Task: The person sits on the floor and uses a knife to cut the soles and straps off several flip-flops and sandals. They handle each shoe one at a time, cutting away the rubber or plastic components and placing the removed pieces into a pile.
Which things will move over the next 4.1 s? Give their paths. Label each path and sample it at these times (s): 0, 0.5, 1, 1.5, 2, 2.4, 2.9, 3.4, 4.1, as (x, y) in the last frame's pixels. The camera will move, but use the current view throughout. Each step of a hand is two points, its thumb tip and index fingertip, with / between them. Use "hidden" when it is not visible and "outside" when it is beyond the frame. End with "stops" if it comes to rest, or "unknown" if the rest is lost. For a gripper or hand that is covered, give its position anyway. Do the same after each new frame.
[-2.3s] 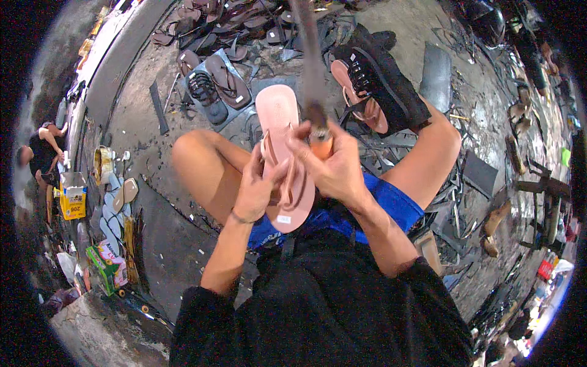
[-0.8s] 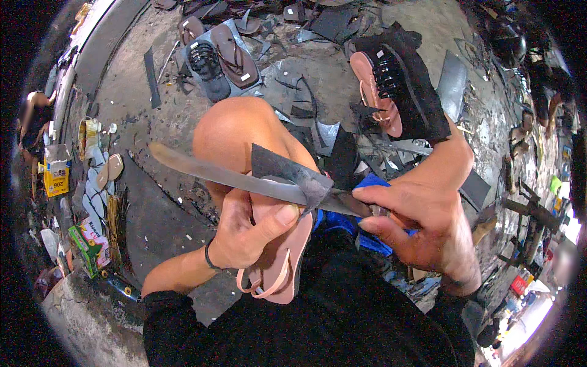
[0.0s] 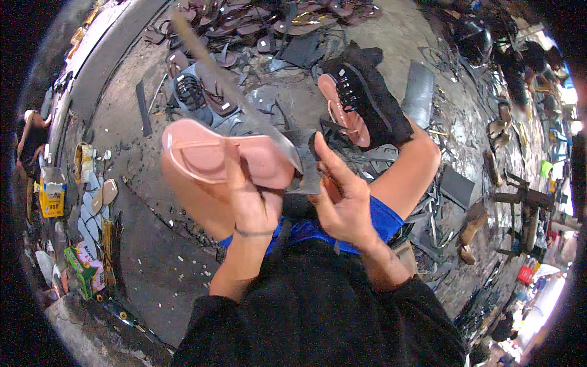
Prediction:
long knife with wooden handle: (266, 128) (271, 197) (299, 99) (336, 62) (396, 51) (363, 146) (356, 128) (336, 123) (313, 68)
pink flip-flop with plain straps: (234, 158) (229, 179) (249, 107) (327, 3) stops
pink flip-flop with glittery straps: (343, 110) (343, 110) (343, 110) (336, 110) (344, 80) (336, 81) (333, 90) (328, 93) (255, 97)
black strappy sandal: (369, 99) (369, 99) (369, 99) (366, 103) (381, 97) (379, 96) (373, 103) (367, 105) (339, 128)
left hand: (229, 150)/(252, 139) (239, 187)/(253, 180) (235, 149)/(259, 140) (354, 154)/(345, 151) (351, 105)/(348, 102) (342, 94)/(344, 95) (339, 108)/(342, 108) (329, 111)/(334, 110) (206, 173)/(173, 134)
right hand: (306, 185)/(320, 139) (315, 236)/(317, 217) (291, 148)/(291, 137) (364, 85)/(365, 78) (400, 79)/(410, 67) (354, 191)/(364, 183) (345, 162)/(349, 169) (334, 145)/(337, 154) (309, 64)/(312, 70)

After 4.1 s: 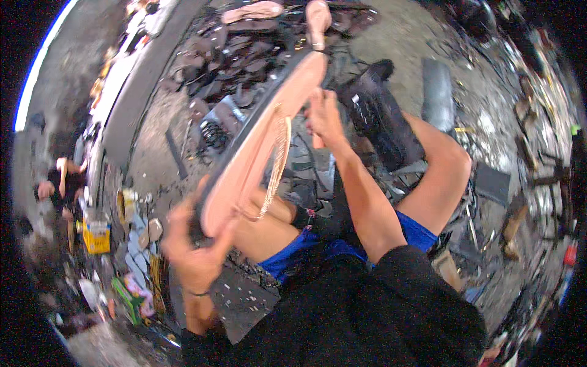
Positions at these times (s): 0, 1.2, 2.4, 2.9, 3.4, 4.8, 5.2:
long knife with wooden handle: (316, 96) (268, 225) (336, 218) (291, 226) (276, 205) (288, 249) (260, 237)
pink flip-flop with glittery straps: (261, 147) (274, 273) (273, 201) (265, 219) (265, 231) (252, 283) (253, 276)
left hand: (229, 227)/(194, 199) (270, 244)/(261, 214) (266, 212)/(271, 192) (259, 239)/(269, 221) (260, 250)/(272, 230) (214, 240)/(229, 226) (253, 248)/(253, 231)
right hand: (311, 94)/(317, 97) (323, 242)/(320, 222) (367, 258)/(372, 242) (327, 248)/(320, 228) (315, 235)/(312, 218) (331, 264)/(327, 247) (322, 248)/(310, 227)

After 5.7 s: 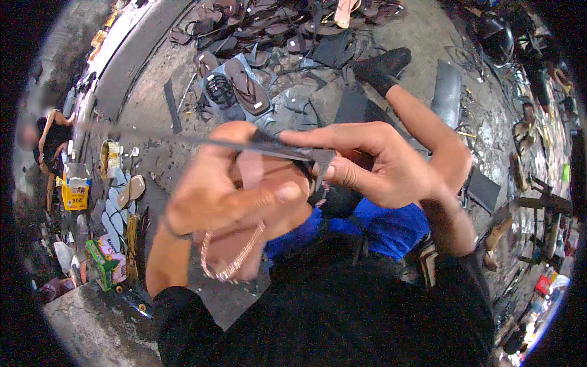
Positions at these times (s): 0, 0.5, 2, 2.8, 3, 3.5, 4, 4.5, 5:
long knife with wooden handle: (252, 150) (305, 128) (347, 91) (354, 101) (373, 73) (341, 105) (344, 167) (310, 164) (279, 142)
pink flip-flop with glittery straps: (252, 206) (257, 134) (292, 107) outside outside hidden hidden hidden hidden
black strappy sandal: (365, 110) (365, 110) (365, 110) (367, 109) (366, 104) (300, 108) (268, 124) (267, 150) (258, 157)
left hand: (283, 177)/(270, 138) (255, 125)/(274, 107) (283, 158)/(294, 145) (322, 149)/(320, 142) (318, 153)/(308, 141) (324, 151)/(318, 133) (276, 128)/(287, 127) (286, 174)/(288, 146) (263, 172)/(283, 162)
right hand: (323, 174)/(295, 135) (351, 183)/(360, 158) (337, 125)/(335, 132) (363, 118)/(375, 100) (372, 95)/(378, 94) (334, 136)/(339, 130) (374, 218)/(381, 197) (350, 206)/(353, 186) (298, 169)/(300, 156)

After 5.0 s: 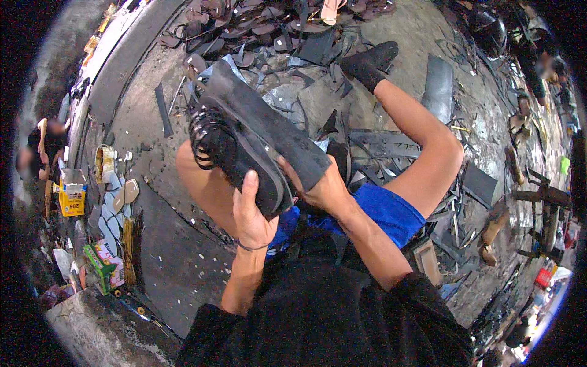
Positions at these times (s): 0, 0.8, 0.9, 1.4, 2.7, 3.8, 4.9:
long knife with wooden handle: (261, 142) (287, 99) (278, 120) (273, 213) (314, 127) (276, 188) (280, 121)
black strappy sandal: (240, 158) (282, 199) (271, 200) (244, 232) (261, 135) (259, 197) (252, 217)
left hand: (245, 172)/(265, 161) (263, 181)/(263, 160) (246, 157)/(245, 139) (218, 189)/(222, 171) (263, 141)/(287, 131) (255, 212)/(272, 201) (223, 164)/(232, 152)
right hand: (282, 168)/(283, 155) (293, 169)/(301, 150) (304, 168)/(310, 141) (321, 238)/(323, 217) (334, 175)/(339, 137) (314, 217)/(311, 200) (316, 179)/(315, 153)

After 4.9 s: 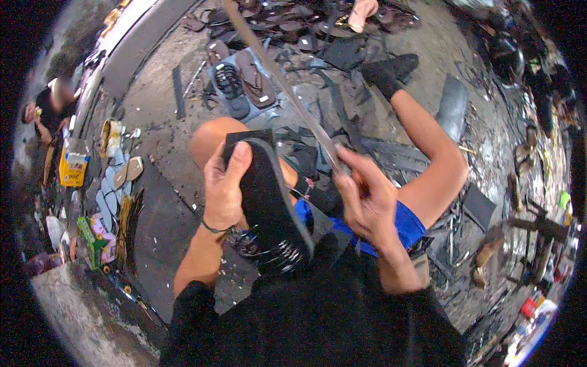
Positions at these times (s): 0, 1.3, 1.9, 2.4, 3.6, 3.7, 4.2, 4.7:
long knife with wooden handle: (307, 119) (310, 100) (332, 155) (326, 156) (298, 196) (291, 188) (281, 176) (273, 157)
black strappy sandal: (268, 209) (263, 153) (285, 159) (279, 124) (268, 175) (267, 177) (263, 175) (263, 175)
left hand: (245, 153)/(254, 142) (309, 232)/(303, 214) (293, 164)/(307, 152) (299, 146)/(307, 137) (261, 155)/(260, 149) (261, 157)/(261, 149) (252, 153)/(244, 149) (254, 152)/(245, 145)
right hand: (334, 180)/(337, 156) (342, 170)/(338, 127) (348, 182)/(351, 170) (325, 183)/(336, 174) (331, 223)/(331, 208) (322, 213)/(320, 197) (317, 201)/(313, 184) (299, 180)/(296, 156)

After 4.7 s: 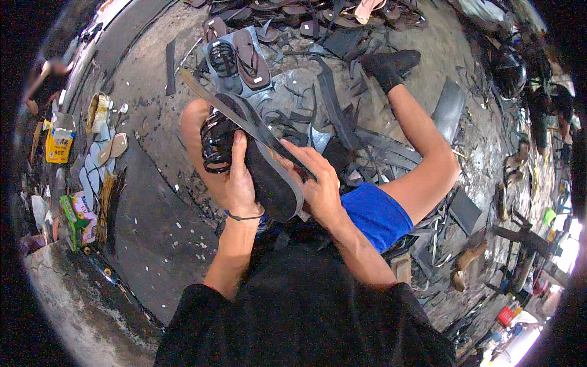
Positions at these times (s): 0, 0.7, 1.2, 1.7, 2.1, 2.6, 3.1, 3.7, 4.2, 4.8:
long knife with wooden handle: (261, 139) (268, 145) (280, 99) (284, 177) (272, 184) (267, 161) (317, 130) (403, 54) (359, 81) (321, 89)
black strappy sandal: (249, 158) (244, 168) (265, 179) (231, 197) (246, 199) (257, 198) (251, 207) (305, 54) outside outside
left hand: (242, 133)/(232, 126) (238, 165)/(242, 156) (270, 215)/(254, 183) (216, 140)/(221, 131) (233, 164)/(235, 149) (252, 179)/(247, 148) (247, 194)/(247, 177) (151, 130)/(149, 88) (177, 147)/(165, 104) (196, 152)/(163, 103)
right hand: (287, 166)/(286, 141) (298, 174)/(299, 157) (285, 139)/(284, 137) (329, 215)/(330, 192) (315, 217)/(318, 192) (318, 191)/(317, 166) (334, 147)/(323, 134) (380, 94)/(375, 96) (352, 78)/(346, 77) (300, 106)/(303, 100)

